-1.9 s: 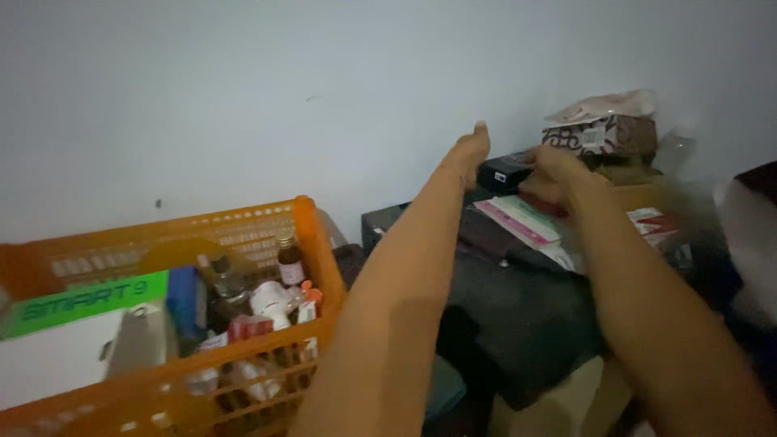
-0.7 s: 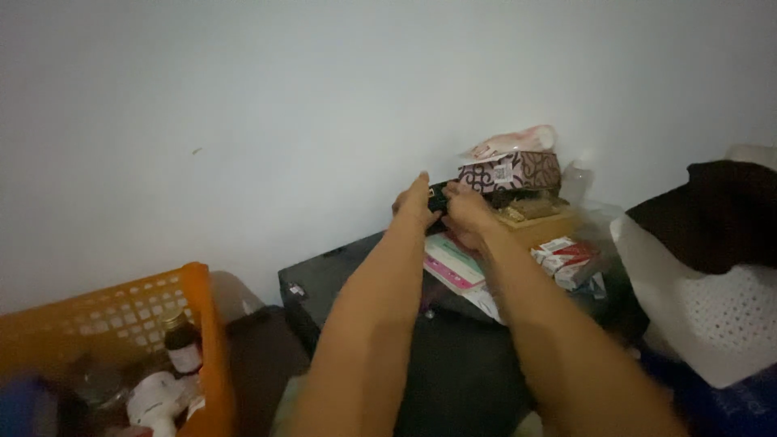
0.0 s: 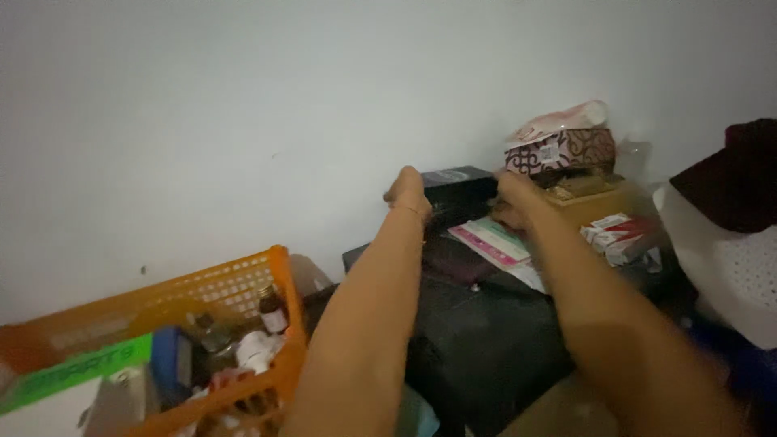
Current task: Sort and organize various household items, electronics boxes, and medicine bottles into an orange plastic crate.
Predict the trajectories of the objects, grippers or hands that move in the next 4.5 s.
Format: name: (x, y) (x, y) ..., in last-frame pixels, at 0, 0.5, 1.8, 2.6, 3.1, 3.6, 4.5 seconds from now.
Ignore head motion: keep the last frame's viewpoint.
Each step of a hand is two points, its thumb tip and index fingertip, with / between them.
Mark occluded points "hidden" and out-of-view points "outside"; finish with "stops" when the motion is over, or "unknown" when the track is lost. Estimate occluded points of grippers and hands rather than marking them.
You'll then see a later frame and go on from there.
black V30e phone box: (458, 191) (405, 168) (233, 319) (261, 351) (291, 341) stops
left hand: (423, 187)/(399, 188) (346, 154)/(355, 132) (192, 265)/(222, 248) (245, 292)/(241, 294) (331, 237)/(337, 229) (478, 177)/(474, 162) (428, 192)/(424, 190)
right hand: (493, 173)/(485, 176) (455, 190)/(459, 180) (245, 328)/(243, 232) (261, 329)/(260, 312) (346, 252)/(345, 234) (494, 172)/(488, 160) (500, 199)/(494, 190)

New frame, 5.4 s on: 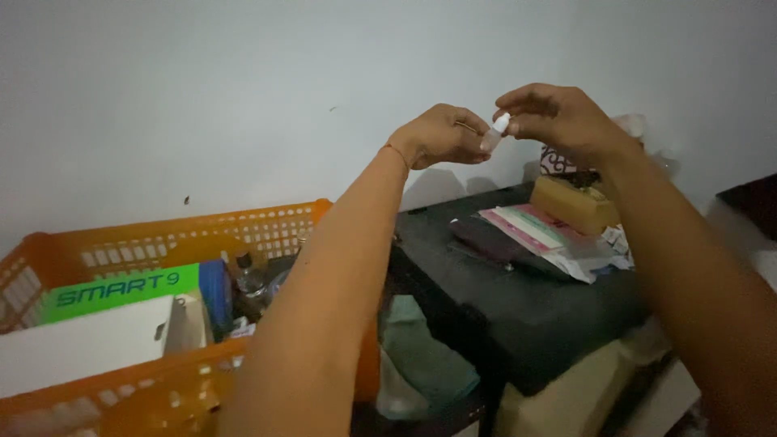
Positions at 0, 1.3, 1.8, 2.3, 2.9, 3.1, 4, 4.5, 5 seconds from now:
small translucent dropper bottle: (490, 140) (220, 246) (153, 270) (155, 270) (152, 267) (150, 270) (52, 422) outside outside
white dropper bottle cap: (501, 123) (222, 212) (123, 247) (108, 262) (108, 229) (118, 233) (69, 289) outside outside
left hand: (485, 145)/(488, 135) (159, 272)/(221, 248) (132, 304)/(159, 264) (121, 301)/(148, 265) (110, 305)/(149, 266) (110, 309)/(150, 268) outside outside unknown
right hand: (508, 128)/(500, 108) (218, 230)/(196, 213) (76, 259)/(147, 288) (95, 287)/(73, 279) (88, 255)/(74, 245) (104, 252)/(92, 243) (20, 329)/(29, 306) unknown

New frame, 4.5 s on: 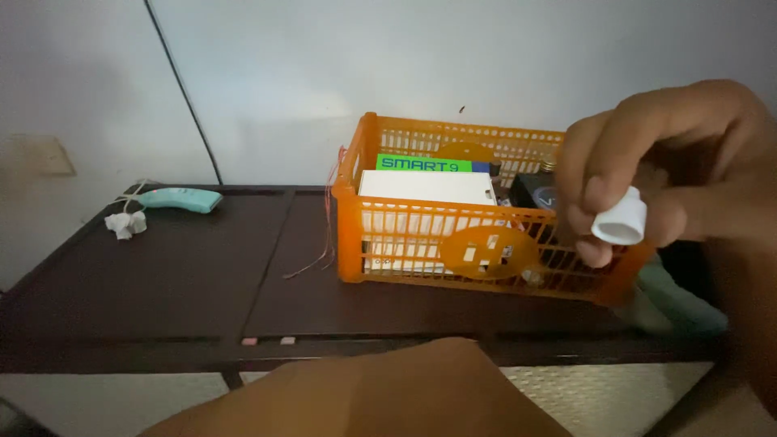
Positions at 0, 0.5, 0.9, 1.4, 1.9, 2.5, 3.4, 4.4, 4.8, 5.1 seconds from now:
small translucent dropper bottle: (511, 220) (513, 237) (515, 252) (495, 246) (492, 240) (502, 206) (560, 216) stops
white dropper bottle cap: (620, 218) (613, 229) (571, 223) (527, 220) (520, 212) (527, 184) (566, 201) stops
right hand: (650, 232)/(597, 202) (632, 243)/(596, 211) (592, 244)/(576, 213) (551, 234)/(523, 213) (535, 219)/(521, 213) (536, 187)/(533, 178) (609, 184)/(605, 168) outside outside outside

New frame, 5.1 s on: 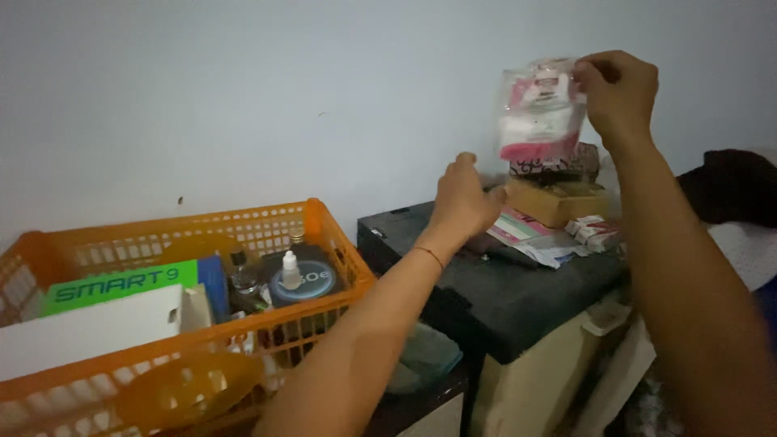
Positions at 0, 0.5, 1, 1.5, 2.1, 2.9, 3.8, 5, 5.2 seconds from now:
pink and white cotton pad packet: (540, 112) (389, 118) (189, 168) (131, 189) (127, 245) (145, 252) stops
pink patterned box with window: (552, 164) (552, 164) (552, 164) (552, 164) (552, 164) (552, 164) (536, 153) (429, 120) (333, 142)
white folded paper: hidden hidden hidden hidden hidden hidden (531, 142) (452, 107) (378, 124)
left hand: (503, 189)/(469, 156) (385, 157)/(374, 140) (124, 207)/(129, 171) (21, 217)/outside (95, 265)/(81, 243) (388, 153)/(370, 107) (473, 167)/(475, 149) (423, 94)/(420, 118) (352, 110)/(352, 129)
right hand: (584, 70)/(581, 67) (441, 105)/(456, 63) (231, 185)/(257, 167) (157, 200)/(180, 187) (79, 275)/(106, 238) (459, 122)/(488, 117) (538, 178)/(555, 135) (473, 161)/(471, 109) (407, 186)/(397, 130)

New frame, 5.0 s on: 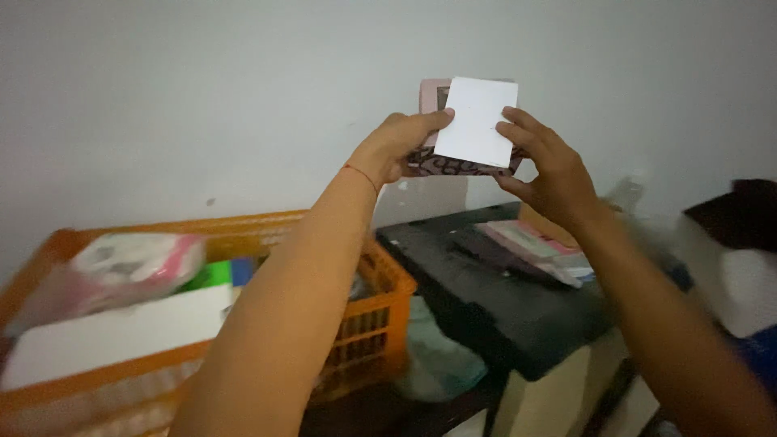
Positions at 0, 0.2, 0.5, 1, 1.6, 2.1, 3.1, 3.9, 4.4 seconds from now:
pink patterned box with window: (464, 131) (367, 148) (207, 195) (183, 222) (206, 218) (200, 208) (189, 118) (232, 176) (228, 182)
white folded paper: (477, 121) (404, 134) (283, 146) (297, 111) (249, 137) (295, 106) (280, 74) (265, 101) (295, 65)
left hand: (450, 107)/(441, 132) (379, 119)/(374, 139) (233, 135)/(241, 163) (184, 175)/(194, 194) (192, 187)/(194, 159) (183, 198)/(192, 130) (181, 167)/(175, 123) (208, 192)/(196, 164) (203, 201)/(185, 176)
right hand: (496, 177)/(499, 124) (430, 199)/(426, 141) (330, 174)/(323, 154) (329, 112)/(328, 132) (290, 168)/(283, 152) (325, 135)/(317, 121) (287, 121)/(297, 90) (294, 116)/(294, 97) (329, 98)/(324, 77)

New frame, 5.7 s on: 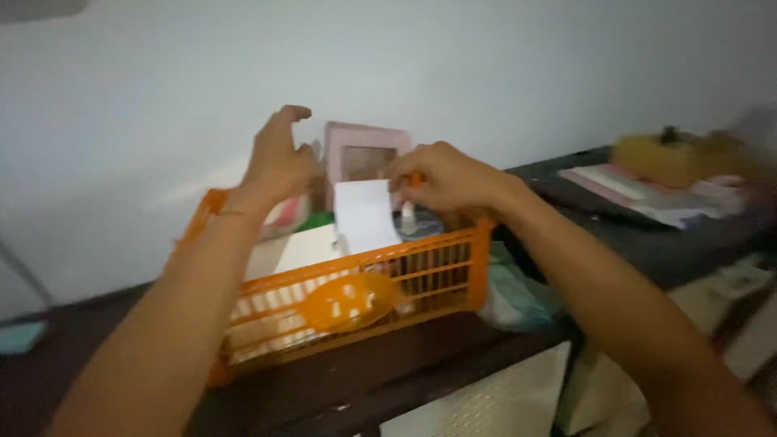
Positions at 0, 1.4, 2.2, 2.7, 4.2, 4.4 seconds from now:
white folded paper: (365, 216) (394, 222) stops
decorated wooden box: (668, 158) (668, 158) (672, 148) (642, 111) (299, 169) (297, 169)
left hand: (315, 148)/(309, 115) (688, 134)/(625, 119) (654, 129)/(640, 130) (593, 88)/(572, 92) (241, 143)/(249, 155) (240, 140)/(242, 143)
right hand: (401, 198)/(391, 188) (740, 91)/outside (724, 127)/(742, 130) (761, 63)/(717, 92) (324, 164)/(343, 167) (314, 194)/(338, 161)

